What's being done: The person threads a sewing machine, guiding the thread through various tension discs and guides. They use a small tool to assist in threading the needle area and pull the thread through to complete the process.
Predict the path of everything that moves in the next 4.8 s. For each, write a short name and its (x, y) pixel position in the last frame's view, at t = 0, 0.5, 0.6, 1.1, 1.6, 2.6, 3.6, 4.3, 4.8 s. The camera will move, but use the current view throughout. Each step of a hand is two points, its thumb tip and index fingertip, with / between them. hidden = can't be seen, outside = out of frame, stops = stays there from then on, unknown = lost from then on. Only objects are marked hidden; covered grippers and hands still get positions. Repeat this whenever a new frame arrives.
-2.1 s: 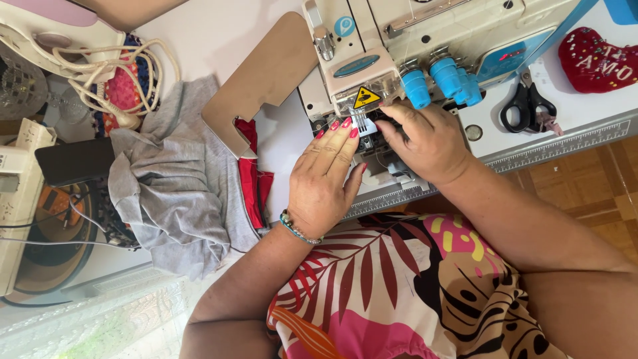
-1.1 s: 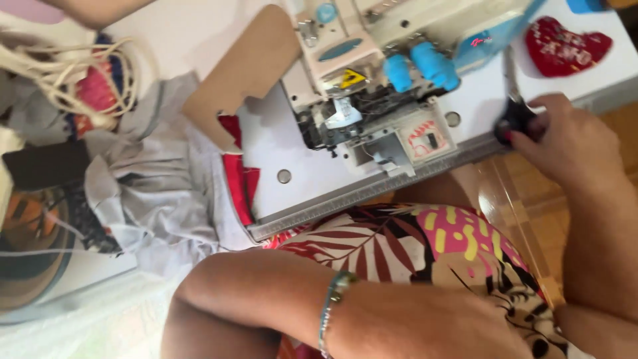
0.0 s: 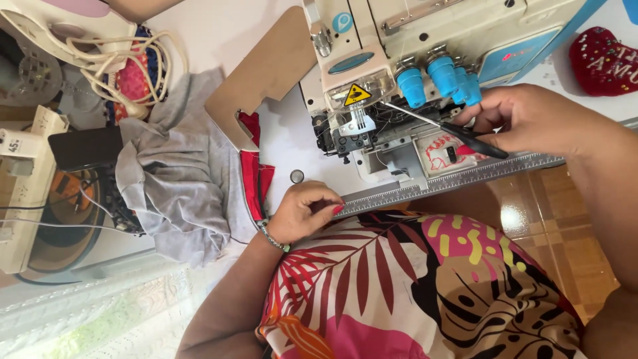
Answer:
black-handled scissors: (452, 130) (444, 125) (444, 125) (443, 126) (444, 128) (472, 214) (538, 110) stops
white sewing thread: hidden hidden hidden hidden hidden (381, 136) (409, 187) (382, 180) (406, 177)
left hand: (339, 205)/(342, 205) (338, 203)/(341, 203) (338, 203)/(341, 204) (339, 203)/(341, 203) (338, 202)/(341, 204) (399, 185)/(400, 156) (443, 296)/(435, 287) (363, 341)/(377, 300) (303, 326)/(344, 319)
right hand: (473, 149)/(455, 126) (465, 144)/(455, 127) (466, 142)/(480, 144) (466, 144)/(471, 141) (467, 144)/(447, 119) (503, 221)/(474, 205) (532, 133)/(562, 125) (410, 312)/(401, 291) (460, 332)/(460, 330)

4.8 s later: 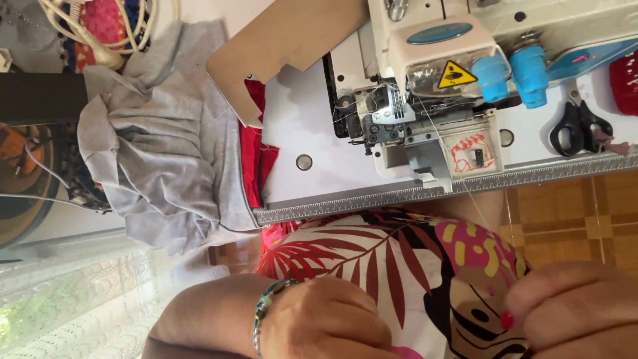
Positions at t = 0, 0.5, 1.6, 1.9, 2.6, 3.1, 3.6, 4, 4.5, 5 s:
white sewing thread: (467, 189) (509, 202) (434, 113) (425, 100) (415, 89) (416, 89) (413, 87) (413, 89) (412, 90) (367, 93)
left hand: outside/(399, 357) (363, 205)/(369, 183) (367, 138)/(368, 126) (380, 117)/(383, 106) (387, 105)/(388, 90) (388, 103)/(386, 91) (390, 105)/(391, 96) (397, 97)/(397, 96) (395, 92)/(391, 98) (333, 89)/(329, 89)
right hand: outside (536, 283)/(544, 247) (457, 120)/(459, 116) (445, 106)/(440, 107) (434, 94)/(428, 95) (433, 94)/(428, 96) (426, 92)/(420, 95) (424, 89)/(419, 99) (426, 93)/(419, 97) (470, 139)/(473, 121)

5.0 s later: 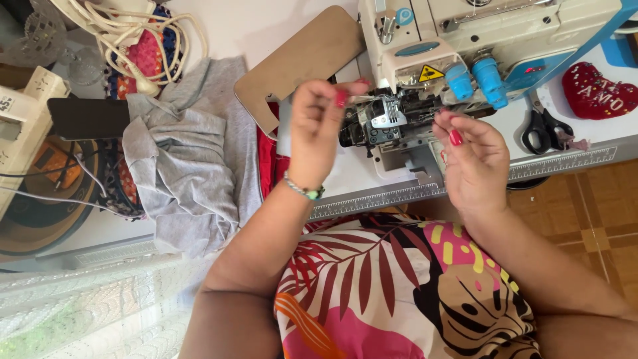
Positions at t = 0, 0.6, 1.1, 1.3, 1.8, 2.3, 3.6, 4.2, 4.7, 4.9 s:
metal cloth plate: (298, 61) (298, 61) (298, 61) (298, 61) (298, 61) (298, 61) (350, 92) stops
white sewing thread: (367, 99) (317, 123) (327, 133) (327, 133) (252, 166) (371, 114) (355, 131) (350, 121) (348, 101) (357, 111)
left hand: (340, 97)/(338, 96) (248, 125)/(236, 113) (301, 148)/(289, 124) (366, 122)/(355, 102) (372, 105)/(365, 105) (359, 118)/(356, 126) (357, 161)/(338, 133) (331, 124)/(321, 94) (302, 87)/(322, 73) (300, 72)/(317, 94)
right hand: (452, 136)/(453, 123) (461, 140)/(465, 134) (494, 130)/(504, 127) (487, 133)/(494, 128) (487, 135)/(492, 130) (387, 152)/(368, 130) (204, 188)/(217, 183) (194, 344)/(218, 318) (525, 161)/(506, 160) (549, 106)/(574, 88)

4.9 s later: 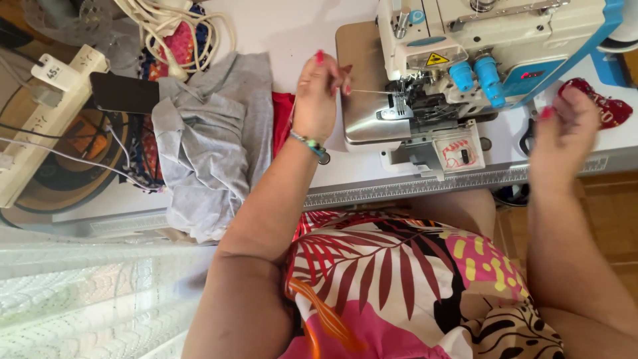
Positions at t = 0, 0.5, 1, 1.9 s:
white sewing thread: (371, 92) (377, 89) (382, 82) (372, 78)
left hand: (321, 57)/(334, 79) (336, 60)/(349, 79) (347, 51)/(363, 70) (329, 35)/(351, 49)
right hand: (544, 108)/(567, 91) (518, 112)/(558, 86) (518, 107)/(559, 88) (521, 102)/(552, 79)

